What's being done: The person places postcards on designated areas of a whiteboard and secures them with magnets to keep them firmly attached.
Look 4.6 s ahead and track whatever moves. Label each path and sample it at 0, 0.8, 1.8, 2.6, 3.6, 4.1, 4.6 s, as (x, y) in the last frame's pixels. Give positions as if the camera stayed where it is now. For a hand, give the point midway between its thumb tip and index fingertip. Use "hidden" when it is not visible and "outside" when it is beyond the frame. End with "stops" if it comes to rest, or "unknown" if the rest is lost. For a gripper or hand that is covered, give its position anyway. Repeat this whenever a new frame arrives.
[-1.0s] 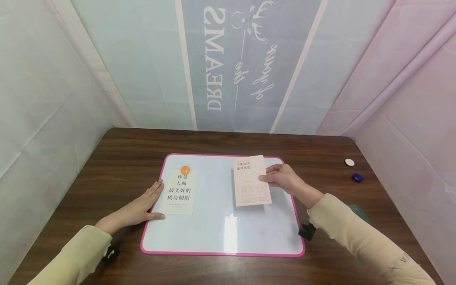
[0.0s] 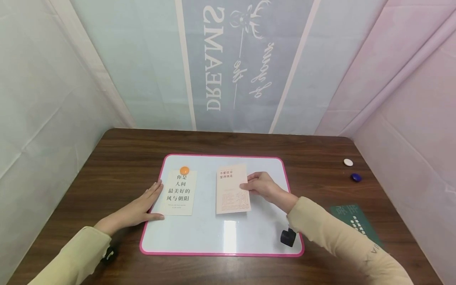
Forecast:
pale pink postcard: (232, 189) (223, 190) stops
right hand: (247, 185) (237, 187) (237, 191) (236, 193) (250, 180) (264, 178) (275, 176)

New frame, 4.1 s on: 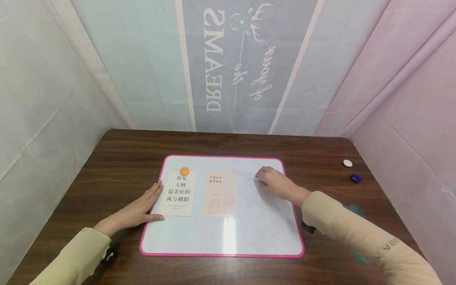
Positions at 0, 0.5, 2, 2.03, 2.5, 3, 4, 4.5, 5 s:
right hand: (262, 181) (274, 179) (307, 173) (307, 173) (316, 170) (326, 165) (346, 160) (357, 162) (361, 167)

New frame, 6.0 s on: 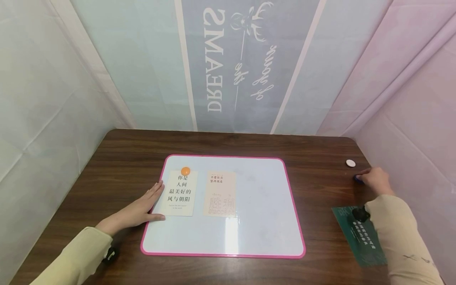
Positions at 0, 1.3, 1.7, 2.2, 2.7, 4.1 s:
round blue magnet: (358, 178) (351, 176) (347, 175) (342, 175) (336, 173) (319, 168)
right hand: (367, 178) (360, 177) (356, 174) (350, 173) (344, 171) (326, 166)

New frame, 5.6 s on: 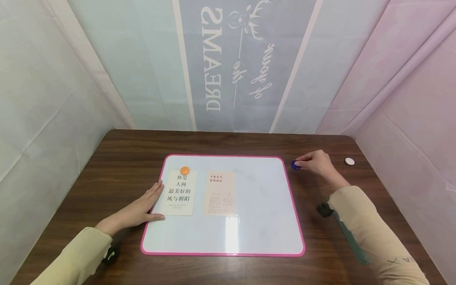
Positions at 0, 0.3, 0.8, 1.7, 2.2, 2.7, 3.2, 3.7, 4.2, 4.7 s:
round blue magnet: (296, 165) (291, 165) (283, 165) (269, 165) (260, 164) (252, 165) (244, 165) (236, 166) (230, 167) (226, 167)
right hand: (302, 163) (298, 163) (288, 163) (273, 163) (264, 163) (256, 163) (248, 163) (239, 164) (234, 165) (229, 166)

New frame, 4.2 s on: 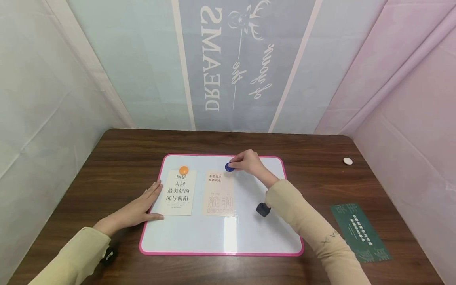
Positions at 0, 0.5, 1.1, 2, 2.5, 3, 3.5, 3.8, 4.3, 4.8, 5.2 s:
right hand: (233, 165) (228, 166) (225, 167) (223, 168) (226, 166) (230, 173) (242, 180) (250, 181) (263, 182) (278, 182) (289, 183)

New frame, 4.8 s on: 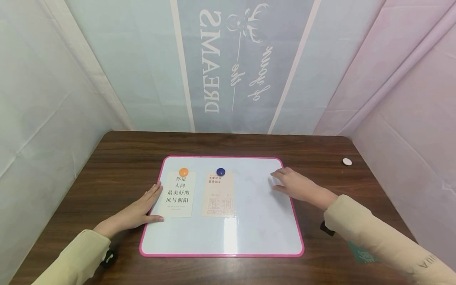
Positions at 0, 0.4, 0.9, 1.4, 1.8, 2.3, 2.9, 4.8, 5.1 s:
right hand: (277, 183) (289, 184) (299, 183) (312, 184) (323, 187) (337, 193) (349, 201) unknown

